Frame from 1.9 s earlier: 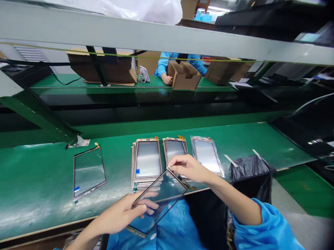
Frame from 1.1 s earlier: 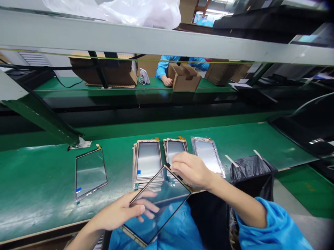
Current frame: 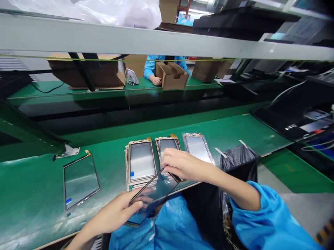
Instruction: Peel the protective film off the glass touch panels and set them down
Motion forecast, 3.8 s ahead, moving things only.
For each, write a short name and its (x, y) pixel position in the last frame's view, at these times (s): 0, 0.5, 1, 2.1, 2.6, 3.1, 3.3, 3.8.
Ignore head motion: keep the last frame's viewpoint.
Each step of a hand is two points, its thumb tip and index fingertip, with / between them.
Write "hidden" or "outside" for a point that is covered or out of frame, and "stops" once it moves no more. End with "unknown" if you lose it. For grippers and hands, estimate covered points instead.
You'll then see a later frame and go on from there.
glass touch panel: (152, 197) (147, 184) (145, 158) (136, 169) (125, 167) (118, 166) (115, 168) (121, 155)
left hand: (143, 203)/(153, 191) (141, 184)/(146, 173) (145, 164)/(140, 154) (127, 175)/(135, 164) (121, 177)/(119, 163) (120, 180)/(115, 166) (120, 187)/(116, 173) (132, 173)/(122, 160)
right hand: (164, 169)/(164, 171) (189, 187)/(188, 194) (243, 181)/(242, 185) (131, 191)/(133, 197) (174, 164)/(174, 166) (160, 180)/(159, 181) (164, 180)/(162, 183) (180, 184)/(178, 188)

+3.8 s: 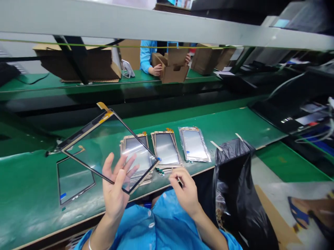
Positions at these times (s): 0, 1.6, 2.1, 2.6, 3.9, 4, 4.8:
glass touch panel: (111, 151) hidden outside hidden hidden hidden hidden

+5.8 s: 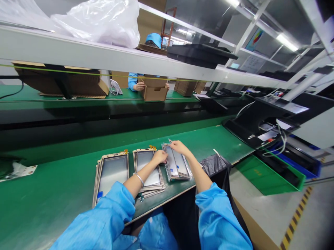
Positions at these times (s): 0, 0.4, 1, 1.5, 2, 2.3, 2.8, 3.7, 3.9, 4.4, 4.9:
glass touch panel: (177, 160) (175, 156) (133, 166) (113, 171) (126, 171) (114, 193) (121, 191) hidden hidden hidden (135, 196)
clear protective film: hidden hidden hidden hidden (125, 161) (172, 137) (142, 175) (194, 187) (242, 184) hidden hidden
left hand: (170, 155)/(169, 155) (176, 149)/(175, 145) (123, 163)/(126, 153) (102, 167)/(105, 157) (114, 187)/(116, 169) (100, 199)/(103, 189) (110, 201)/(113, 194) unknown
right hand: (167, 145)/(170, 148) (167, 141)/(172, 146) (131, 198)/(127, 194) (111, 199)/(109, 196) (142, 149)/(142, 153) (185, 132)/(186, 139) (144, 155)/(147, 158) (233, 200)/(223, 203) (282, 220)/(259, 208) unknown

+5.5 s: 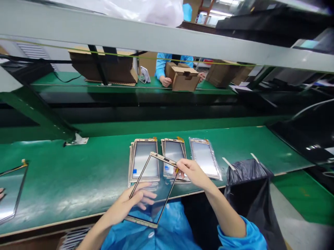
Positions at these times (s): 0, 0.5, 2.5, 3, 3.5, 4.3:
glass touch panel: (153, 190) (147, 199) (159, 165) (155, 162) (141, 165) (134, 163)
left hand: (145, 191)/(151, 185) (138, 200)/(147, 195) (157, 168)/(158, 159) (150, 169)/(152, 158) (136, 174)/(140, 163) (130, 173)/(128, 160)
right hand: (176, 163)/(176, 172) (161, 166)/(158, 169) (272, 187)/(267, 184) (181, 186)/(181, 187) (167, 192)/(166, 198) (166, 183)/(164, 183)

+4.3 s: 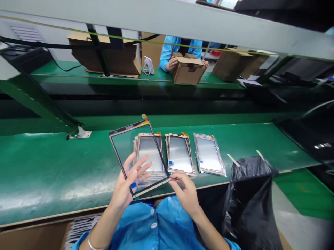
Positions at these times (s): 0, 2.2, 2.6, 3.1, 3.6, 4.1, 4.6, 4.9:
glass touch panel: (209, 154) (209, 154) (208, 150) (207, 151) (220, 148) stops
left hand: (136, 169)/(134, 155) (160, 152)/(162, 147) (206, 156)/(205, 153) (204, 140)/(202, 136) (224, 139)/(222, 139) (229, 137)/(226, 139) (225, 134)/(221, 135) (224, 133)/(219, 134)
right hand: (172, 179)/(171, 179) (204, 167)/(201, 164) (214, 160)/(212, 157) (216, 148)/(216, 150) (232, 148)/(222, 149) (230, 143)/(229, 146) (225, 134)/(227, 139) (223, 126)/(222, 132)

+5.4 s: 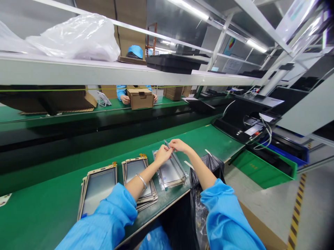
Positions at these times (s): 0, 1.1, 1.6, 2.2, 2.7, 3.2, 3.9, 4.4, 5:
glass touch panel: (175, 161) (173, 160) (175, 161) (175, 160) (163, 166) (128, 176) (111, 181) (108, 180) (106, 198)
left hand: (172, 148)/(171, 149) (174, 151)/(172, 151) (175, 152)/(174, 153) (167, 158)/(167, 157) (152, 156)/(164, 159) (113, 166)/(133, 162) (93, 173)/(113, 166) (88, 174)/(111, 165) (98, 210)/(104, 199)
right hand: (166, 143)/(169, 147) (172, 149)/(173, 152) (187, 172)/(186, 173) (177, 159)/(183, 163) (153, 170)/(158, 174) (125, 206)/(121, 203) (112, 208)/(105, 206) (110, 202)/(109, 206) (176, 134)/(179, 142)

